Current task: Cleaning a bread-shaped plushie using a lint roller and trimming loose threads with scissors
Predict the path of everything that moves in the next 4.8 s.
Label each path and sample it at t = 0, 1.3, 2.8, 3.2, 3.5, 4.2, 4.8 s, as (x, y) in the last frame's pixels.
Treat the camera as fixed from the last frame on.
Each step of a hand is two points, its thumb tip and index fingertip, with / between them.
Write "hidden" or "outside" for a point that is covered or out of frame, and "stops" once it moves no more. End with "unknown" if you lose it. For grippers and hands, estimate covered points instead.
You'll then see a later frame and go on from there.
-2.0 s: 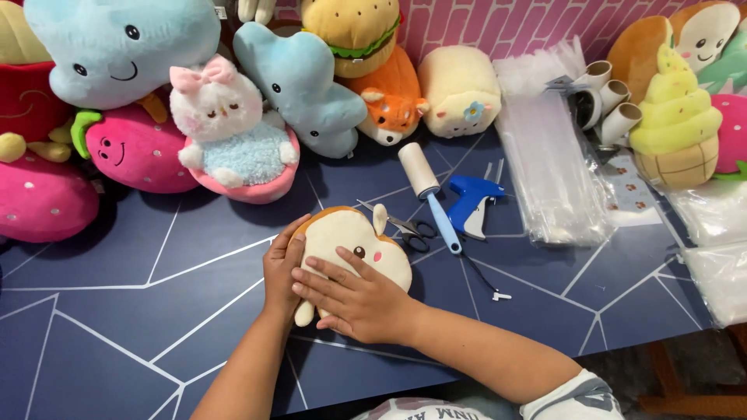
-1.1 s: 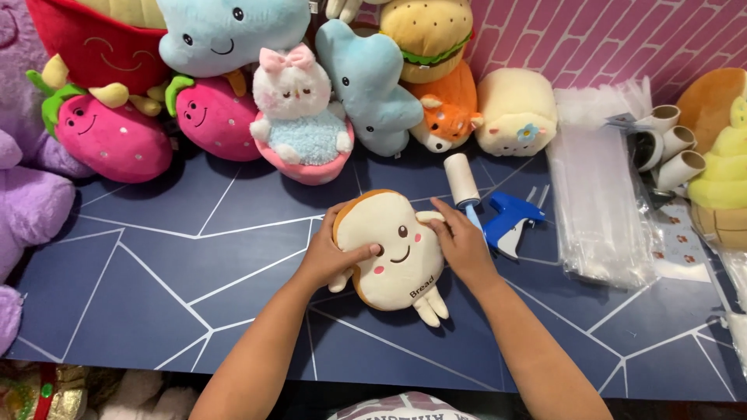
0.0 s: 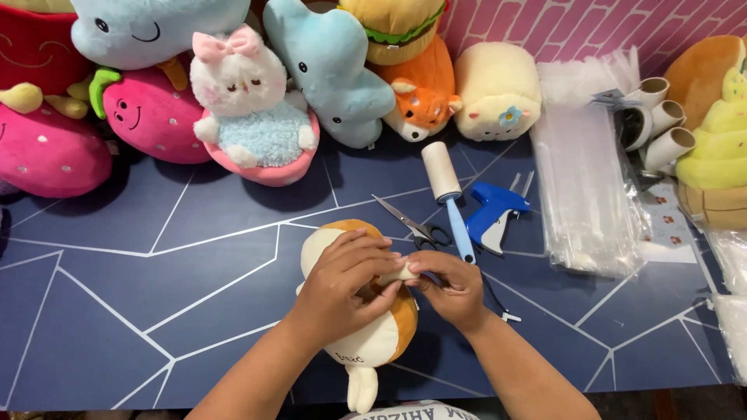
left hand: (403, 284)/(402, 266) (397, 288)/(390, 289) (399, 298)/(391, 294) (406, 299)/(402, 298) (405, 296)/(397, 298) (403, 297)/(399, 298) (408, 301)/(398, 301)
right hand: (400, 276)/(407, 268) (410, 302)/(411, 296) (409, 308)/(412, 298) (412, 305)/(412, 311) (412, 307)/(411, 306) (410, 310)/(412, 303) (411, 303)/(410, 301)

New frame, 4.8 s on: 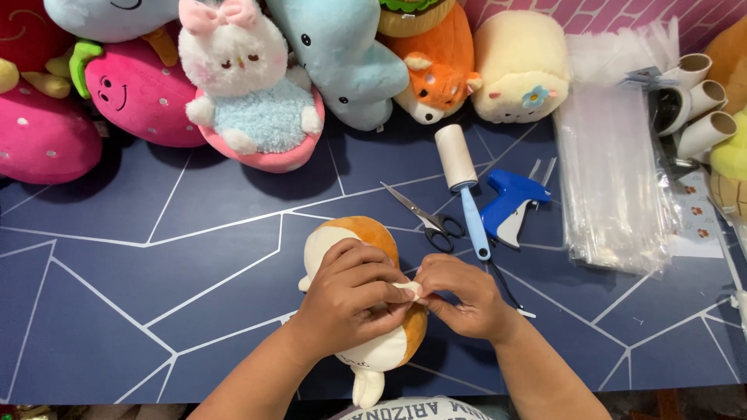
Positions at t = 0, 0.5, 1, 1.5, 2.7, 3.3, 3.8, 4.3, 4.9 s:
left hand: (416, 297)/(405, 297) (411, 295)/(400, 298) (414, 295)/(406, 295) (404, 291)/(403, 299) (404, 296)/(392, 297) (401, 293)/(394, 299) (402, 288)/(393, 300) (403, 283)/(393, 295) (404, 281)/(393, 295)
right hand: (419, 298)/(417, 296) (421, 306)/(419, 300) (423, 305)/(422, 301) (423, 305)/(420, 301) (412, 302)/(414, 294) (415, 298)/(411, 297) (416, 290)/(415, 291) (415, 290)/(418, 288) (416, 283)/(415, 287)

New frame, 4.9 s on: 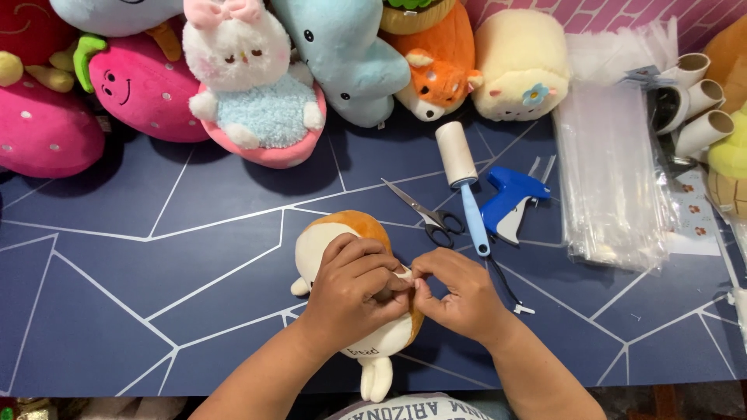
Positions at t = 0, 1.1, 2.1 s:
left hand: (406, 275)/(395, 289) (399, 285)/(394, 289) (405, 291)/(394, 294)
right hand: (417, 277)/(416, 282) (417, 290)/(416, 288) (412, 297)/(416, 290)

